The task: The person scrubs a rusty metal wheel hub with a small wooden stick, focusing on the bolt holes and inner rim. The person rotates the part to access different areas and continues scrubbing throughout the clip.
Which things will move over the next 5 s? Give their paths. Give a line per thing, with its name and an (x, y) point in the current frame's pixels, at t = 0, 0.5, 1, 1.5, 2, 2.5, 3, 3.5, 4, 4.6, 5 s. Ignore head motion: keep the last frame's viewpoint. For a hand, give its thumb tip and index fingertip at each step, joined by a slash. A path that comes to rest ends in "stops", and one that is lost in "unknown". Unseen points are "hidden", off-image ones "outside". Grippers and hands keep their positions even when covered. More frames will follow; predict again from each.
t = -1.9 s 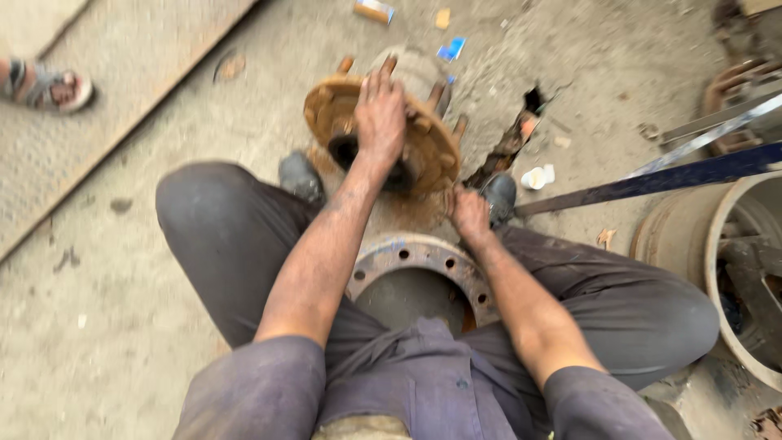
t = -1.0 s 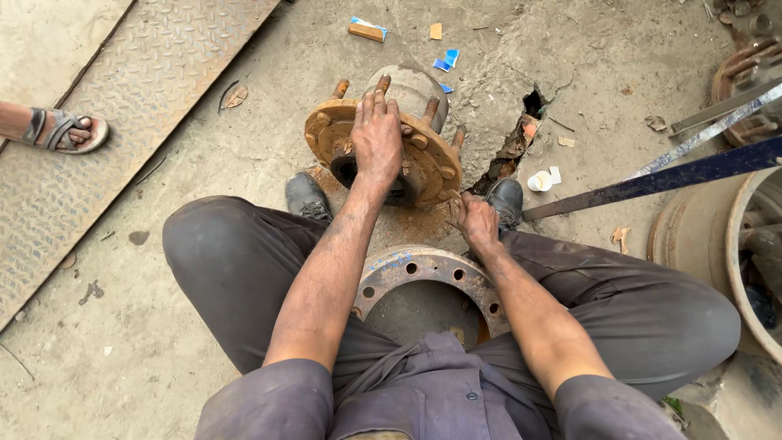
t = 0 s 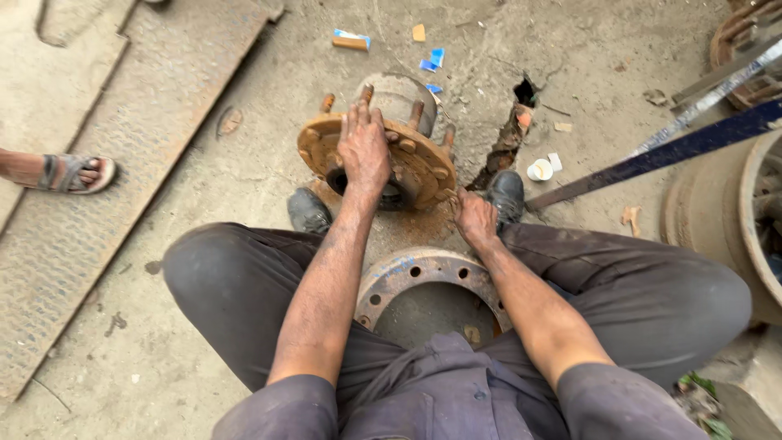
small wooden stick: (453, 194) (446, 190) (432, 173) (428, 169) (422, 165) (428, 171) (427, 170) (412, 163) (414, 156) (415, 157) (414, 151)
left hand: (371, 135)/(369, 108) (392, 138)/(373, 113) (379, 128)/(380, 111) (382, 126)/(383, 114) (392, 127)/(385, 114) (387, 128)/(383, 118) (389, 128)/(386, 117) (385, 130)/(382, 119) (395, 175)/(403, 173) (417, 168)/(413, 163) (419, 158)/(415, 153)
right hand: (462, 198)/(458, 193) (455, 196)/(456, 197) (438, 179)/(442, 188) (433, 173)/(438, 178) (431, 173)/(430, 172) (436, 178)/(437, 180) (434, 176)/(434, 177) (423, 168)/(423, 175) (420, 162)/(425, 170) (431, 173)/(434, 170) (427, 164)/(429, 161)

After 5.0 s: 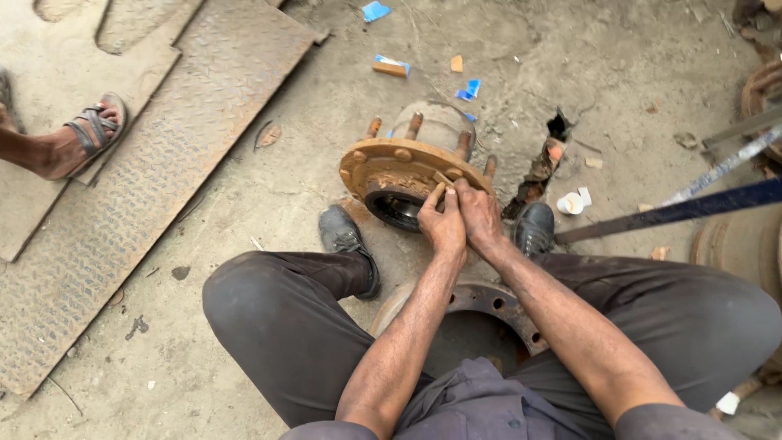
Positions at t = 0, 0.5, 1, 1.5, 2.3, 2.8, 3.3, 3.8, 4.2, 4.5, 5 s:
small wooden stick: (444, 180) (445, 180) (443, 179) (428, 173) (429, 169) (426, 170) (428, 170) (419, 167) (417, 163) (410, 161) (381, 160)
left hand: (451, 188)/(445, 182) (454, 194)/(444, 184) (449, 194)/(450, 194) (437, 193)/(428, 181) (436, 190)/(430, 181) (433, 180)/(423, 171) (434, 180)/(427, 174) (426, 168)/(429, 165) (426, 168)/(426, 174) (404, 169)/(404, 173) (376, 171)/(377, 168)
right hand: (456, 193)/(457, 190) (460, 186)/(453, 198) (456, 188)/(451, 200) (439, 183)/(441, 195) (441, 178)/(443, 188) (443, 185)/(444, 181) (448, 194)/(446, 185) (433, 149)/(429, 128) (431, 143)/(435, 133) (434, 142)/(438, 133) (435, 142)/(441, 137)

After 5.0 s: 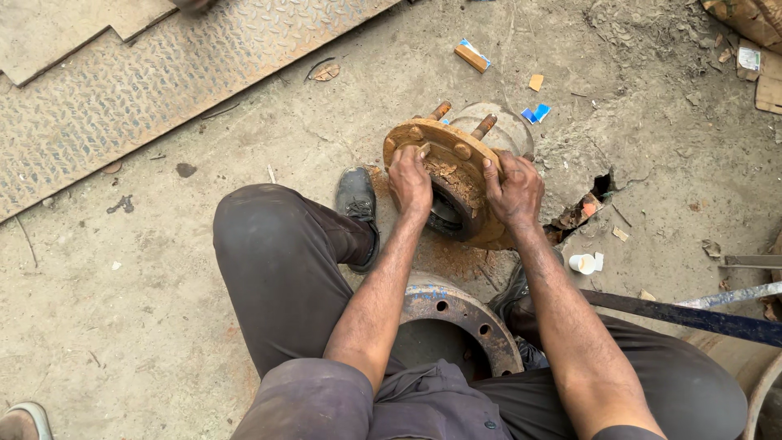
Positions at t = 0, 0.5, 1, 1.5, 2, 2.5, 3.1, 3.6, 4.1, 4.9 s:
rusty wheel hub with studs: (458, 175) (459, 174) (460, 174) (459, 173) (459, 173) (471, 165) (463, 170) (461, 173) (458, 174) (456, 178)
small wooden stick: (424, 150) (426, 151) (445, 159) (404, 145) (443, 157) (431, 156) (437, 161) (442, 164) (421, 150) (415, 151)
left hand: (414, 158)/(416, 156) (419, 155)/(427, 152) (430, 168)/(438, 163) (400, 148)/(402, 148) (431, 165)/(437, 161) (429, 160)/(428, 158) (414, 159)/(412, 155) (430, 176)/(435, 163) (414, 160)/(419, 156) (404, 161)/(412, 153)

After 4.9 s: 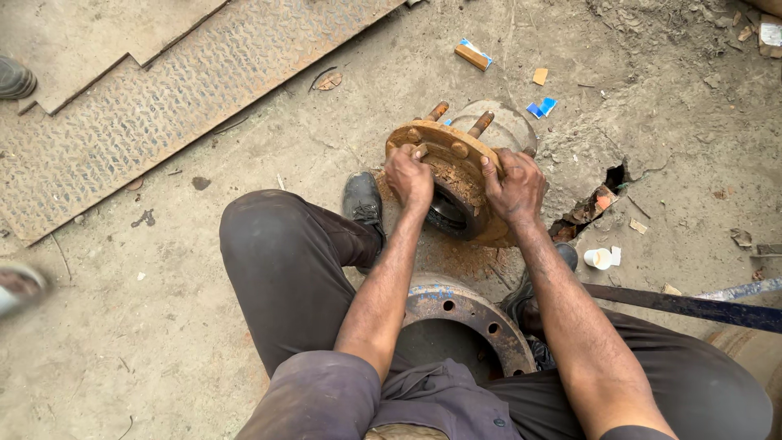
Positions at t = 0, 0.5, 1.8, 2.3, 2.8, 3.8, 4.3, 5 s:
small wooden stick: (420, 150) (418, 151) (440, 154) (427, 152) (441, 157) (451, 165) (431, 155) (442, 157)
left hand: (410, 161)/(417, 152) (412, 164)/(422, 155) (431, 159)/(437, 158) (419, 162)/(428, 159) (429, 173)/(432, 167) (449, 169)/(454, 176) (431, 160)/(434, 166) (443, 160)/(447, 171)

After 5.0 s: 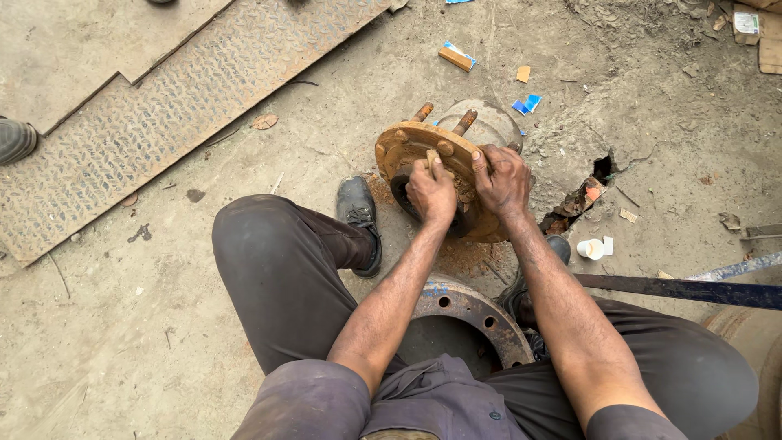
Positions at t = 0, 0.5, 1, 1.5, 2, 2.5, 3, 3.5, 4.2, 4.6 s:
small wooden stick: (433, 156) (421, 155) (440, 162) (452, 166) (427, 151) (433, 155) (438, 160) (434, 157) (432, 161) (396, 153)
left hand: (434, 160)/(438, 170) (423, 161)/(425, 167) (437, 167)/(441, 177) (450, 173)/(451, 176) (424, 155)/(424, 161) (459, 193)/(463, 187) (435, 165)/(440, 165) (424, 162)/(427, 156) (419, 169)/(427, 162) (389, 163)/(392, 158)

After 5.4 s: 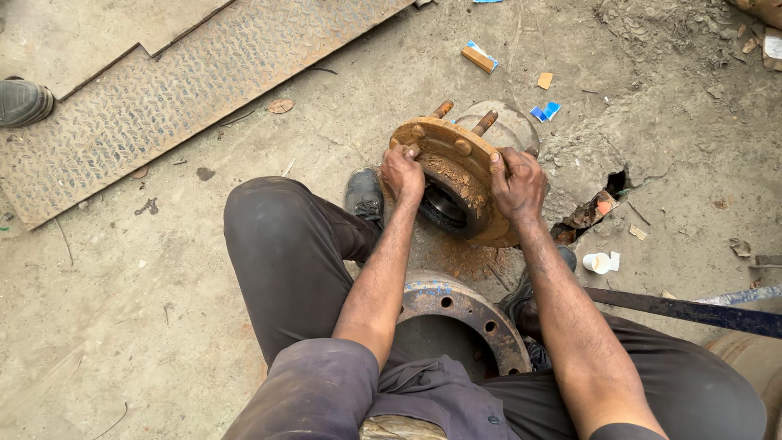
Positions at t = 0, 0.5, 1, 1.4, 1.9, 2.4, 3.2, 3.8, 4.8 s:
rusty wheel hub with studs: (464, 172) (463, 174) (462, 174) (463, 174) (462, 175) (463, 174) (462, 174) (464, 169) (480, 168)
small wooden stick: (413, 149) (424, 150) (408, 147) (427, 147) (405, 148) (406, 152) (409, 150) (415, 150) (444, 160)
left hand: (407, 159)/(409, 156) (415, 158)/(418, 155) (402, 154)/(405, 152) (417, 157)/(420, 150) (400, 153)/(401, 149) (405, 158)/(403, 155) (403, 158)/(405, 152) (409, 154)/(409, 151) (439, 163)/(441, 164)

